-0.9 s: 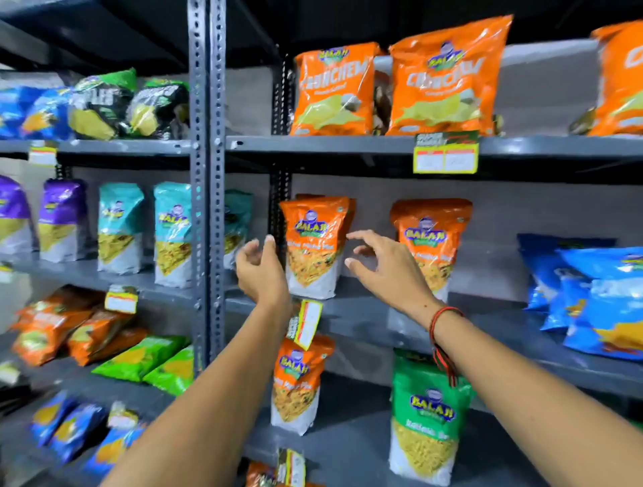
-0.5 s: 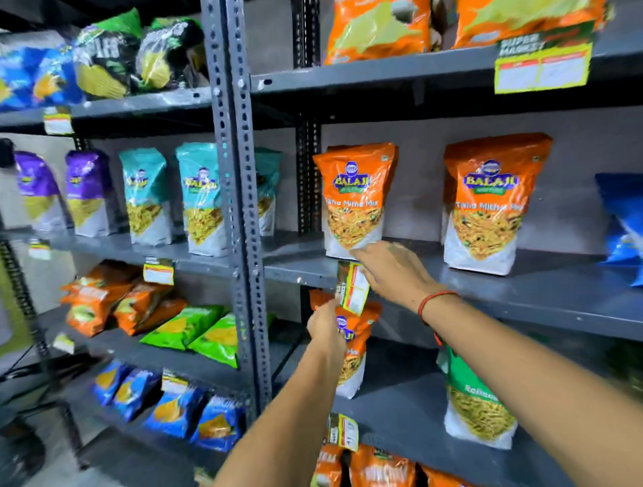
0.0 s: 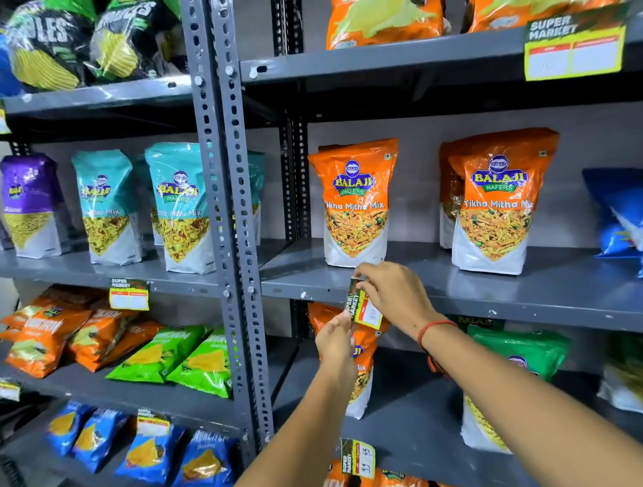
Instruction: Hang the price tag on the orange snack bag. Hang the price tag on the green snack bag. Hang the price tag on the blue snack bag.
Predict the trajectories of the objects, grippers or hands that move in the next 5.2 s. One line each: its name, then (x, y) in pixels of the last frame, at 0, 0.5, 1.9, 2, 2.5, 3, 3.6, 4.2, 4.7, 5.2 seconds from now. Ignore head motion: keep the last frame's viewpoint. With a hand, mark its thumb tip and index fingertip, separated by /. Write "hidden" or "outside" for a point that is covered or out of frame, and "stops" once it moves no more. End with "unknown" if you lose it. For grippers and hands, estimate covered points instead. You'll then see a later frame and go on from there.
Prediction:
left hand: (349, 315)/(352, 315) (336, 295)/(335, 300) outside outside outside outside outside outside outside outside
right hand: (359, 281)/(359, 276) (383, 302)/(392, 311) outside outside outside outside outside outside outside outside

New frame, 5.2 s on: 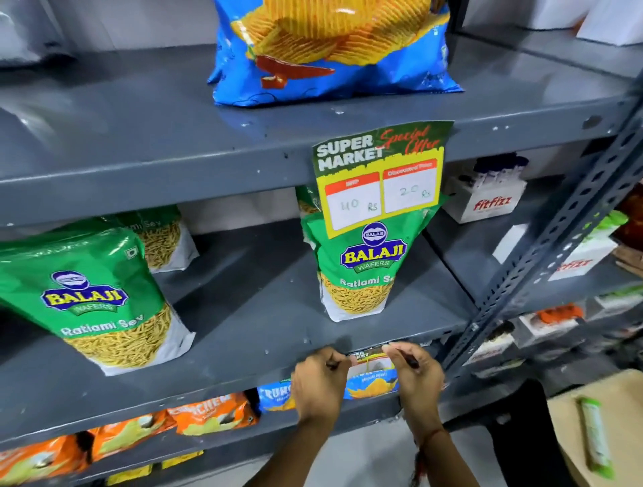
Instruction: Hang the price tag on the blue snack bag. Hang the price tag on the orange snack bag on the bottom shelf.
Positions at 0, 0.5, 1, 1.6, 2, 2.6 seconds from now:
left hand: (346, 354)/(344, 361) (274, 405)/(261, 427) outside outside outside outside
right hand: (388, 351)/(389, 351) (365, 374)/(374, 380) outside outside outside outside

